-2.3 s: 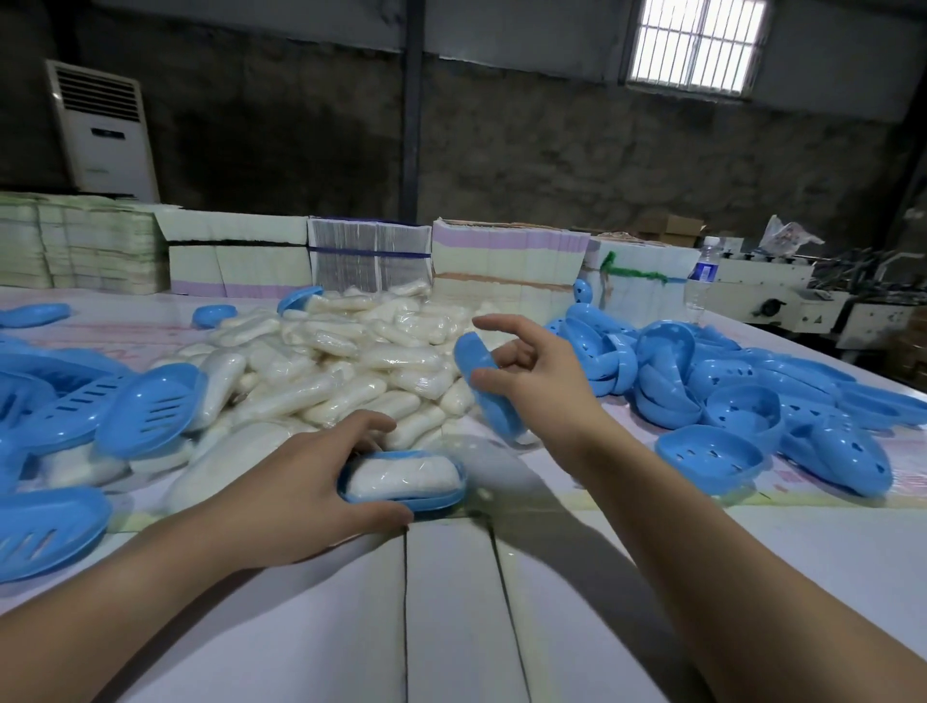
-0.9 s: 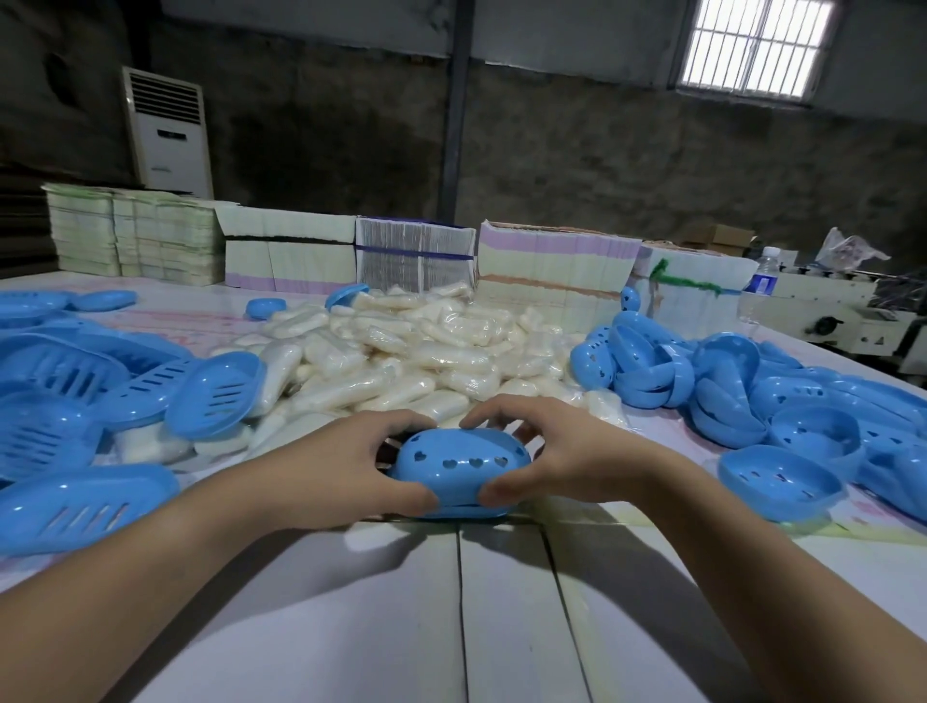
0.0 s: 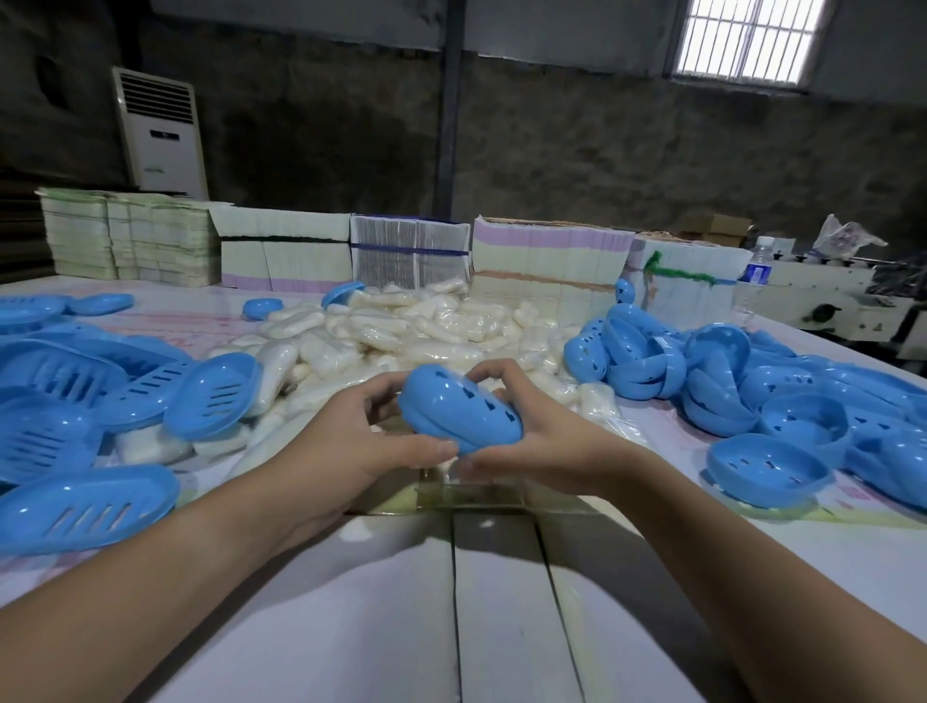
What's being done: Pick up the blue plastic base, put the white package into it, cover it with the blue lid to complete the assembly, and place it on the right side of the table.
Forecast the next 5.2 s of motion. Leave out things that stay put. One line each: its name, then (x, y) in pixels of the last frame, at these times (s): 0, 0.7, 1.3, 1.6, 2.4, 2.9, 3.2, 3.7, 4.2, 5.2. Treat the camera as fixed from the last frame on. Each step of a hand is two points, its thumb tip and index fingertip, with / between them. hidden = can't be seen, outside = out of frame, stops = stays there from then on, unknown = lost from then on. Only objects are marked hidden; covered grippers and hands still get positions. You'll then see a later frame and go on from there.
blue slotted plastic base: (446, 426) (413, 396) (425, 415) (428, 410) (420, 411) (422, 417) (427, 416) (426, 418) (423, 417) (445, 410)
blue lid with heart holes: (462, 409) (461, 396) (453, 407) (462, 411) (451, 413) (447, 414) (450, 412) (448, 413) (443, 412) (461, 403)
left hand: (456, 471)/(446, 389) (434, 420)/(434, 382) (448, 432)/(459, 398) (448, 418)/(459, 389) (441, 418)/(454, 394) (444, 408)/(454, 378) (438, 393)/(445, 381) (443, 394)/(465, 380) (447, 380)/(460, 375) (437, 401)/(435, 361)
right hand: (459, 472)/(459, 386) (452, 427)/(447, 364) (438, 444)/(437, 369) (441, 411)/(435, 349) (439, 399)/(427, 345) (439, 392)/(426, 346) (439, 389)/(433, 341) (439, 391)/(429, 345) (437, 386)/(426, 338) (450, 456)/(445, 348)

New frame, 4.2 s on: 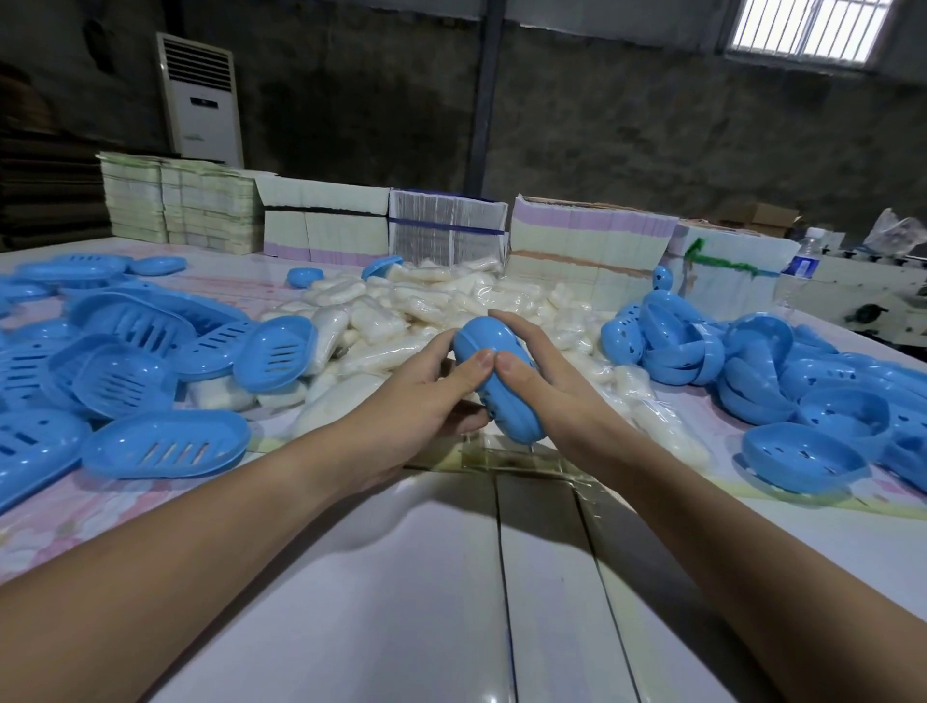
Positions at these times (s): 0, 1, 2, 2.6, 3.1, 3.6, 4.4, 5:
blue slotted plastic base: (477, 383) (495, 378) hidden hidden hidden hidden hidden hidden
blue lid with heart holes: (501, 377) (518, 371) outside outside stops
blue slotted plastic base: (274, 354) (274, 354) (274, 354) (274, 354) (274, 354) (274, 354) (464, 372) (500, 442)
left hand: (503, 348)/(514, 345) (490, 368)/(487, 332) unknown
right hand: (491, 354)/(480, 309) (497, 421)/(497, 320) outside outside (573, 333)/(565, 345) (476, 399)/(462, 406) (530, 367)/(514, 373) (576, 405)/(581, 369)

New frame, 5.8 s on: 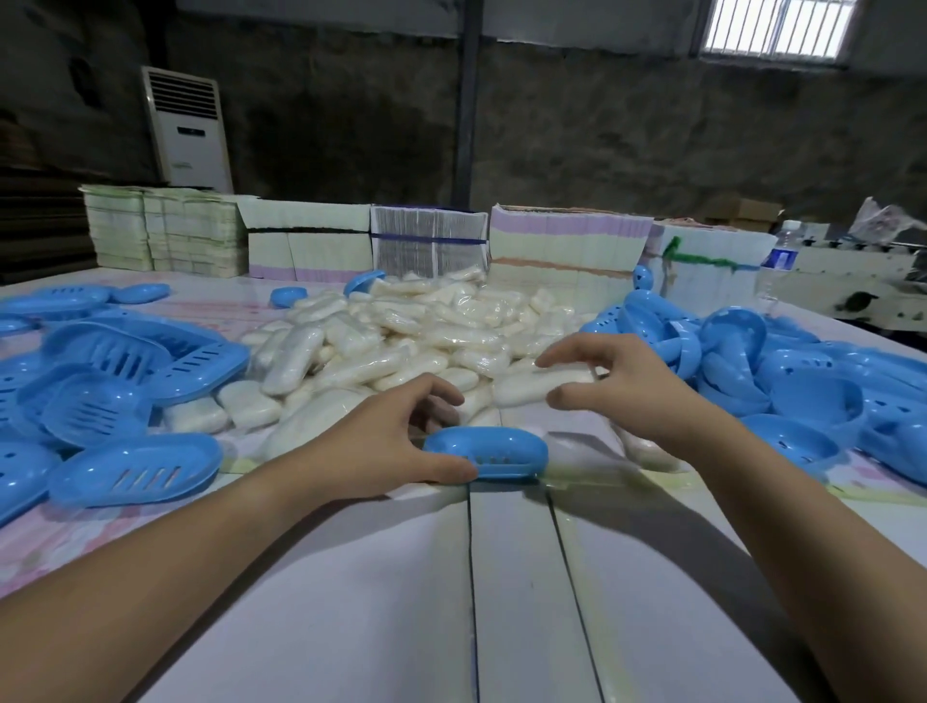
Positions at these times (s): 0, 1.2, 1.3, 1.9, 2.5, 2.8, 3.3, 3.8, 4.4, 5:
blue slotted plastic base: (485, 454) (482, 462) (485, 462) (493, 462) (492, 460) (492, 462) (486, 467) (477, 469) stops
white wrapped soap bar: (540, 384) (482, 447) (485, 446) (490, 448) (488, 447) (488, 448) (447, 450) hidden hidden hidden
blue lid with heart holes: (789, 442) (789, 442) (789, 442) (737, 451) (670, 442) (567, 383) (507, 439) (485, 436) (480, 443) (481, 444)
left hand: (471, 469)/(464, 403) (471, 474)/(465, 419) (470, 473)/(466, 421) (471, 479)/(475, 422) (472, 482)/(476, 428) (476, 483)/(472, 412) (475, 478)/(476, 391) (465, 486)/(477, 393) (464, 485)/(475, 407) (463, 486)/(479, 409)
right hand: (547, 395)/(536, 366) (516, 439)/(505, 419) (531, 418)/(522, 404) (692, 415)/(684, 399) (638, 377)/(592, 366) (566, 359)/(560, 321) (493, 435)/(473, 397) (478, 458)/(458, 401) (476, 467)/(446, 409) (472, 465)/(445, 410)

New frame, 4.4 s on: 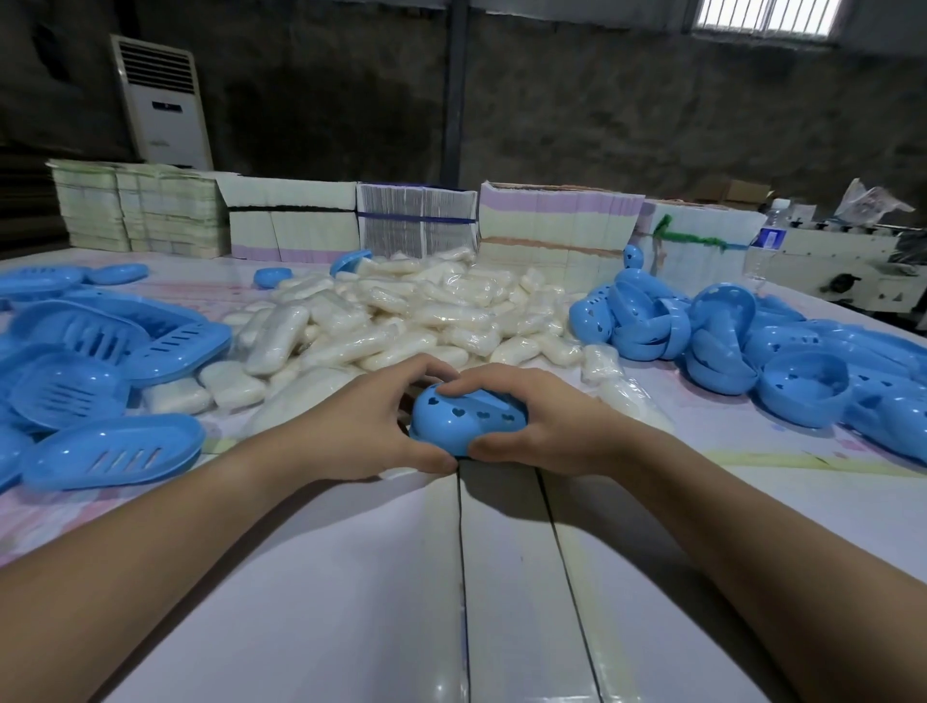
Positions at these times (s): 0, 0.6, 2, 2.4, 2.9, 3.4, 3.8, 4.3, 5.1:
blue slotted plastic base: (463, 448) (465, 447) (458, 366) (452, 367) (454, 375) (456, 375) (455, 375) (490, 339) hidden
blue lid with heart holes: (469, 419) (469, 420) (481, 360) (471, 361) (472, 368) (476, 368) (472, 369) (501, 327) outside
left hand: (453, 462)/(464, 383) (452, 463)/(468, 385) (455, 363)/(465, 348) (447, 347)/(458, 355) (454, 360)/(453, 362) (451, 361)/(455, 357) (451, 359)/(454, 356) (451, 342)/(443, 325) unknown
right hand: (465, 443)/(435, 385) (461, 441)/(433, 387) (468, 396)/(463, 313) (463, 378)/(463, 313) (464, 381)/(462, 317) (464, 375)/(463, 316) (456, 397)/(453, 315) (497, 392)/(488, 288) outside

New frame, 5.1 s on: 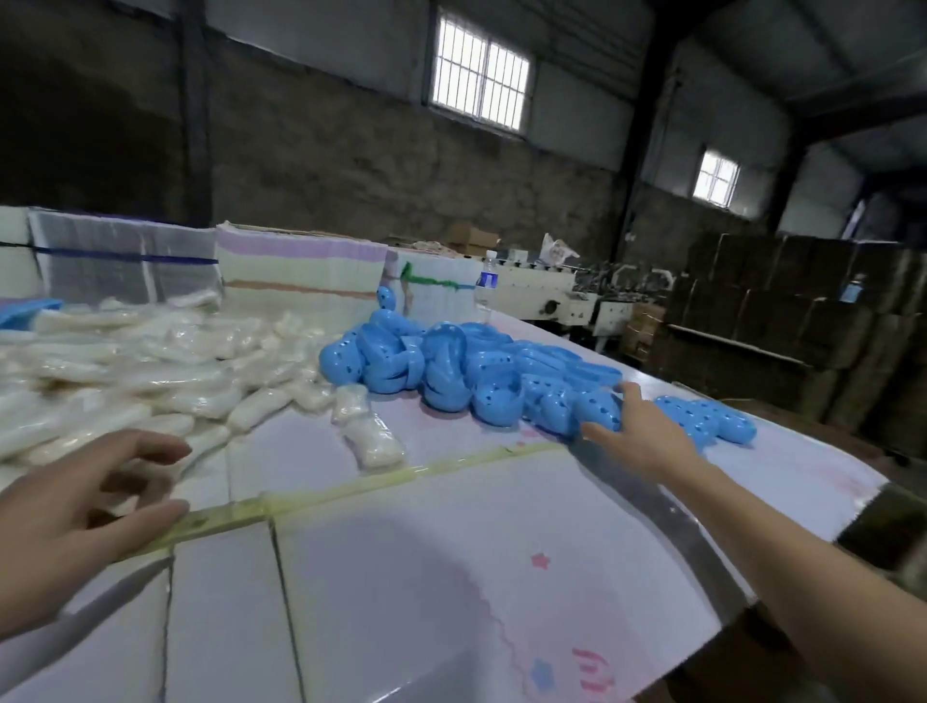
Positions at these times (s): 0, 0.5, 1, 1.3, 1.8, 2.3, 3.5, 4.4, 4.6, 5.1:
blue lid with heart holes: (600, 412) (658, 420) (652, 428) (652, 428) hidden hidden hidden hidden hidden hidden
blue slotted plastic base: outside outside outside outside outside outside (80, 451) (164, 529) (163, 529) (174, 526)
white wrapped soap bar: (372, 442) (372, 442) (372, 442) (372, 442) (372, 442) (372, 442) (372, 442) (347, 443) (324, 435) (279, 429)
right hand: (580, 422)/(616, 388) (639, 429)/(657, 411) (435, 381)/(426, 374) (204, 401)/(185, 404) (166, 487)/(128, 470) (150, 501)/(108, 492) (127, 466)/(138, 405) (336, 435)/(341, 390) (320, 442)/(319, 398) (265, 402)/(260, 361)

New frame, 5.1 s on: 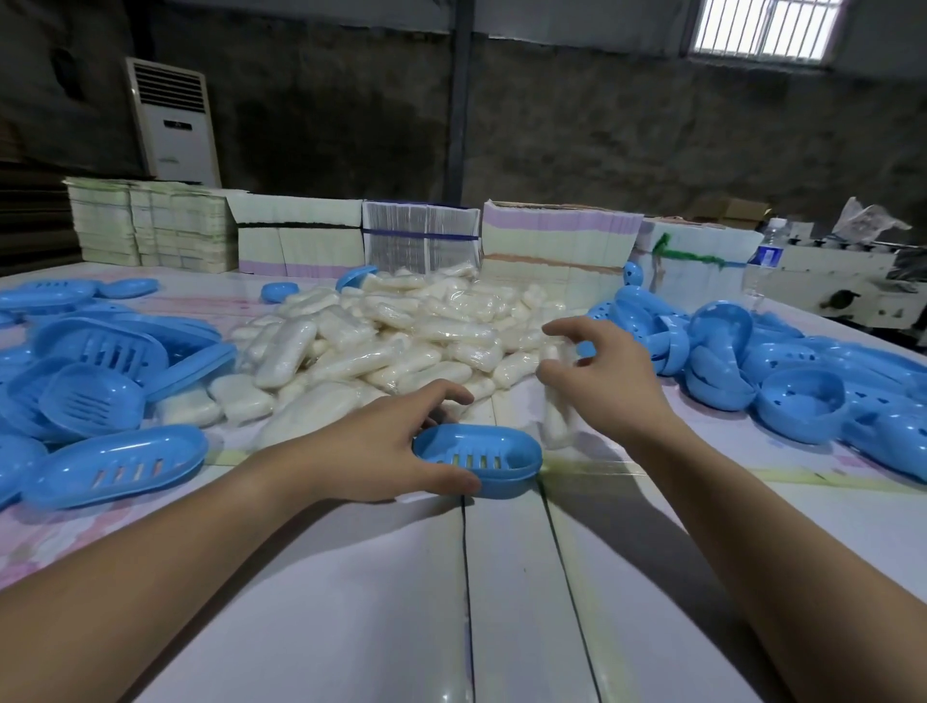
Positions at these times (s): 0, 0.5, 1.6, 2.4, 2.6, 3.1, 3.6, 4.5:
white wrapped soap bar: (558, 391) (482, 416) (464, 438) stops
blue lid with heart holes: (591, 333) (591, 333) (591, 333) (590, 317) (579, 322) (589, 322) (605, 334) (496, 370)
left hand: (479, 479)/(478, 399) (472, 478)/(463, 382) (475, 471)/(466, 388) (477, 474)/(466, 391) (477, 471)/(465, 391) (479, 470)/(468, 389) (478, 472)/(468, 390) (476, 473)/(460, 411)
right hand: (541, 363)/(539, 322) (485, 409)/(498, 373) (497, 441)/(494, 417) (569, 348)/(563, 310) (572, 351)/(575, 338) (581, 345)/(586, 331) (618, 331)/(633, 335) (540, 372)/(533, 334)

